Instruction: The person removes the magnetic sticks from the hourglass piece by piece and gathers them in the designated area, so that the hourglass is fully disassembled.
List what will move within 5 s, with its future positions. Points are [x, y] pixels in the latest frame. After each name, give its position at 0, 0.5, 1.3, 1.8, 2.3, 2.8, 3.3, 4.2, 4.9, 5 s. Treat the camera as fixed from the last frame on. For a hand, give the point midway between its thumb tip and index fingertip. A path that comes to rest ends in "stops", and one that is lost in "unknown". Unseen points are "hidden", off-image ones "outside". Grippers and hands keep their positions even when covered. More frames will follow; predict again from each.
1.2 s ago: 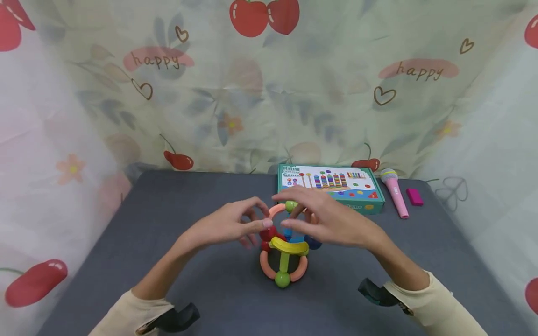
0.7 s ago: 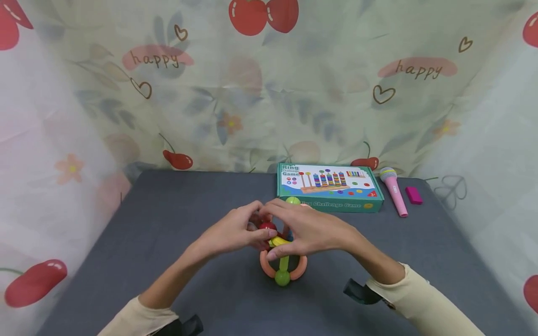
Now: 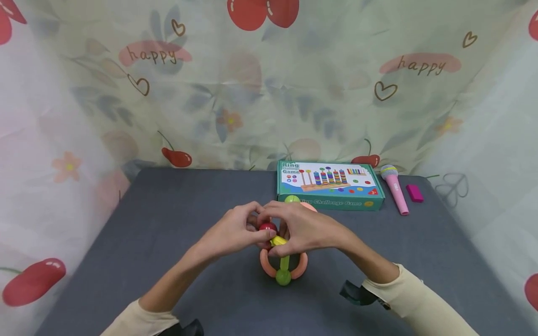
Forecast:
red magnetic ball: [267, 229] [267, 230] [241, 228] [173, 193] [143, 181] stops
yellow curved magnetic stick: [280, 242] [280, 243] [279, 237] [279, 238] [278, 238] [278, 237] [278, 236] [284, 236] [299, 246] [300, 247]
green magnetic ball: [292, 200] [293, 200] [292, 200] [292, 200] [292, 201] [293, 202] [292, 201] hidden [304, 270] [305, 269]
pink curved magnetic stick: [309, 206] [309, 207] [309, 207] [308, 207] [309, 207] [309, 208] [309, 207] hidden [315, 276] [315, 275]
left hand: [271, 227] [270, 227] [245, 223] [182, 191] [154, 179] [153, 178] [167, 164] [275, 197] [282, 220] [285, 229]
right hand: [263, 239] [263, 239] [260, 233] [261, 234] [261, 236] [261, 238] [259, 239] [266, 236] [278, 233] [279, 233]

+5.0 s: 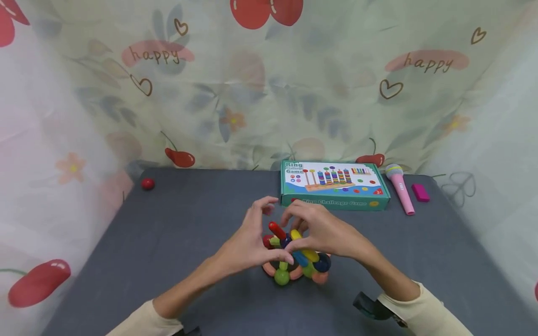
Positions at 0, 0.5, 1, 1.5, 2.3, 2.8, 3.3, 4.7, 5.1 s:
yellow curved magnetic stick: [305, 249] [307, 247] [312, 254] [313, 254] [204, 211] [130, 217] stops
dark blue magnetic ball: [322, 263] [322, 261] [323, 260] [322, 260] [321, 259] [322, 259] [322, 259] [313, 253] [312, 261]
left hand: [289, 230] [307, 247] [308, 246] [304, 248] [208, 215] [136, 218] [134, 218] [305, 281] [305, 282]
right hand: [283, 234] [296, 218] [311, 250] [312, 261] [310, 258] [308, 257] [308, 257] [304, 253] [308, 258]

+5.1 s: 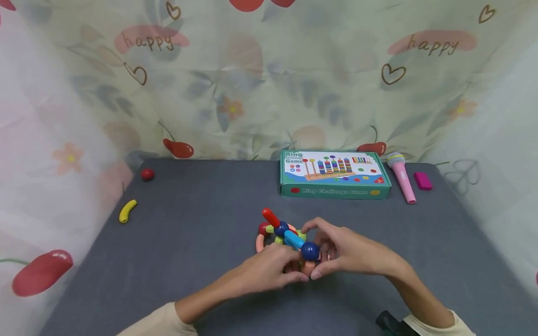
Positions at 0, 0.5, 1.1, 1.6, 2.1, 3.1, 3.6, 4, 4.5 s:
pink curved magnetic stick: hidden hidden hidden [310, 280] [306, 282] [265, 252] [258, 239] [255, 233] [252, 242]
green magnetic ball: hidden hidden hidden [289, 271] [282, 263] [263, 232] [262, 222] [259, 219] [260, 218]
pink curved magnetic stick: [308, 268] [307, 270] [303, 271] [291, 263] [279, 239] [273, 205] [276, 201] stops
dark blue magnetic ball: [310, 251] [308, 254] [301, 256] [293, 239] [289, 217] [296, 202] [299, 206] hidden hidden
light blue straight magnetic stick: [294, 240] [293, 241] [287, 239] hidden hidden [286, 218] stops
left hand: [303, 272] [302, 273] [297, 279] [287, 272] [278, 259] [265, 228] [259, 222] [258, 226] [246, 224]
right hand: [306, 248] [308, 249] [297, 255] [289, 241] [283, 221] [289, 207] [278, 203] stops

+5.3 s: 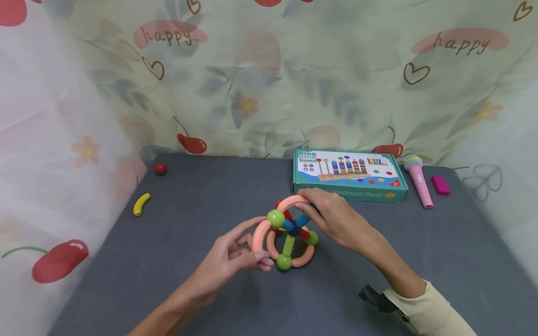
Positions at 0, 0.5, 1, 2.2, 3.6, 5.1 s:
pink curved magnetic stick: [259, 236] [242, 220] [166, 204] [151, 201] [149, 204] [149, 204]
left hand: [266, 232] [245, 222] [172, 201] [151, 196] [282, 211] [274, 210]

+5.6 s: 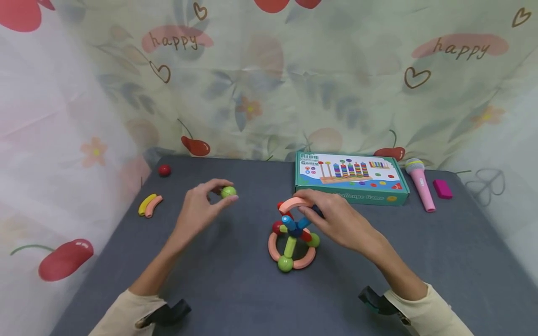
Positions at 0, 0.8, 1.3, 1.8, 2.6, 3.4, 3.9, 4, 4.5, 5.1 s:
green magnetic ball: [229, 193] [176, 163] [177, 169] stops
pink curved magnetic stick: [294, 202] [292, 196] [293, 196] [292, 196] [297, 197] [294, 196] [289, 195] [283, 184] [231, 178] [161, 198]
left hand: [236, 191] [181, 164] [180, 170] [178, 170] [288, 193] [291, 203] [286, 202] [278, 195] [233, 189] [165, 203]

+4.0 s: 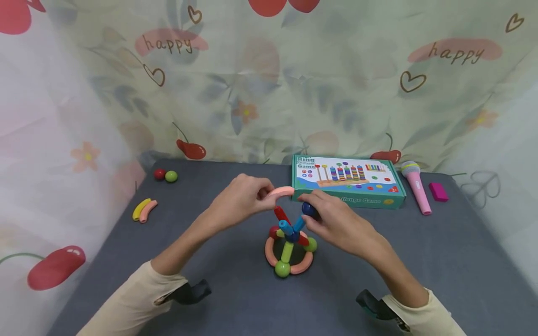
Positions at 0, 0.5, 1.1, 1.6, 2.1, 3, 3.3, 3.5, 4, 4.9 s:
pink curved magnetic stick: [281, 191] [227, 184] [155, 204] [153, 207] [153, 209] [153, 214] [153, 214] [153, 214] [153, 214] hidden
dark blue magnetic ball: [310, 209] [312, 210] [311, 210] [312, 210] [311, 209] [305, 207] [303, 205] [302, 205] [266, 192] [188, 174]
left hand: [276, 200] [230, 194] [160, 208] [152, 214] [170, 205] [311, 210] [308, 208] [306, 207] [269, 193] [192, 174]
right hand: [300, 209] [300, 210] [298, 211] [299, 212] [298, 211] [300, 210] [292, 230] stops

